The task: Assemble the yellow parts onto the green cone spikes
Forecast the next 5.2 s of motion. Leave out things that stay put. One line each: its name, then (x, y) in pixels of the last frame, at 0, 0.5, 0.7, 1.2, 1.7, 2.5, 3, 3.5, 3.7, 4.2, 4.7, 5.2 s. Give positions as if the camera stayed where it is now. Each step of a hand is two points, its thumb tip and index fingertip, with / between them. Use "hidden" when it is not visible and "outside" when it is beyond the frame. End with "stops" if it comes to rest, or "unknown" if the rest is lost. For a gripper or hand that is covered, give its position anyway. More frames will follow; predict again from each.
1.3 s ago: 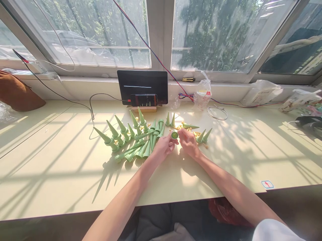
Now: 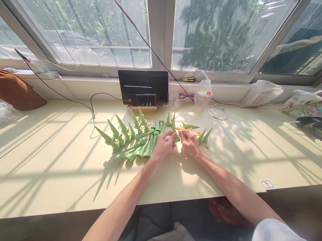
left hand: (179, 134)/(177, 137) (181, 137)/(178, 136) (181, 137)/(178, 135) (179, 136)/(178, 133) (175, 131)/(173, 135) (173, 130)/(178, 140) (174, 131)/(178, 141) (179, 133)/(179, 141) (181, 137)/(178, 143) (182, 139)/(179, 142) (181, 140)/(179, 140) (180, 138)/(182, 137)
right hand: (179, 131)/(183, 140) (179, 131)/(181, 139) (179, 131)/(180, 139) (179, 132)/(179, 135) (181, 130)/(181, 134) (178, 133)/(179, 134) (178, 133)/(180, 136) (179, 131)/(182, 136) (180, 131)/(182, 136) (180, 130)/(182, 136) stops

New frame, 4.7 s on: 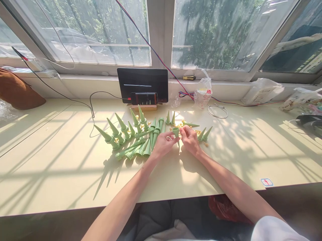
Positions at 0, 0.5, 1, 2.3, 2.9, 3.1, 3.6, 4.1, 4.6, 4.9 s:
left hand: (181, 138)/(179, 139) (180, 137)/(182, 135) (180, 138)/(179, 137) (177, 131)/(175, 127) (176, 130)/(177, 129) (176, 129)/(177, 132) (180, 133)/(177, 136) (182, 137)/(179, 133) (180, 138)/(179, 133) (179, 137)/(179, 132)

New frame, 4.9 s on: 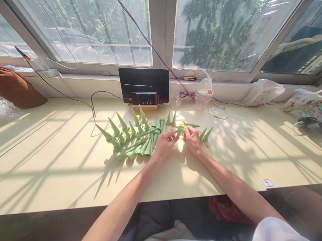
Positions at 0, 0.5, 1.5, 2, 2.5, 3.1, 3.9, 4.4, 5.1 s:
left hand: (179, 137)/(179, 132) (179, 137)/(179, 130) (178, 130)/(175, 134) (179, 131)/(176, 136) (179, 132)/(177, 136) (180, 133)/(178, 132) (179, 136)/(179, 133) (178, 136)/(181, 132) (177, 128)/(178, 140)

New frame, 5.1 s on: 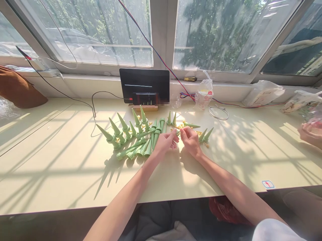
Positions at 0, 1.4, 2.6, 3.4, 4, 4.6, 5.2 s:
left hand: (178, 128)/(179, 141) (180, 138)/(180, 140) (176, 131)/(178, 132) (178, 133)/(176, 130) (178, 135)/(178, 129) (179, 137)/(180, 131) (177, 137)/(182, 133)

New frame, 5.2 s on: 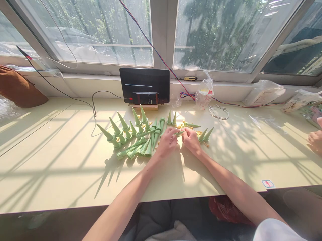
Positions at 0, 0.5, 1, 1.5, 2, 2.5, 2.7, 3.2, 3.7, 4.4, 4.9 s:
left hand: (178, 136)/(182, 133) (178, 129)/(176, 140) (181, 133)/(178, 142) (184, 137)/(178, 143) (180, 138)/(180, 141) (181, 137)/(182, 132) (180, 133)/(183, 134) (178, 130)/(182, 136) (179, 130)/(181, 134) (181, 135)/(179, 127) (180, 136)/(180, 128)

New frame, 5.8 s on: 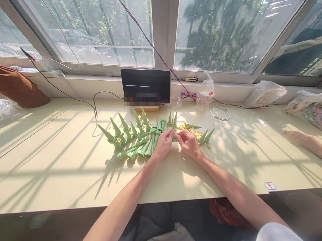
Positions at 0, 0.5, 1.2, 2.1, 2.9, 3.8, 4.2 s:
left hand: (175, 131)/(174, 139) (175, 132)/(174, 139) (175, 132)/(177, 133) (175, 133)/(177, 135) (176, 132)/(178, 137) (175, 132)/(174, 141) (176, 132)/(172, 140)

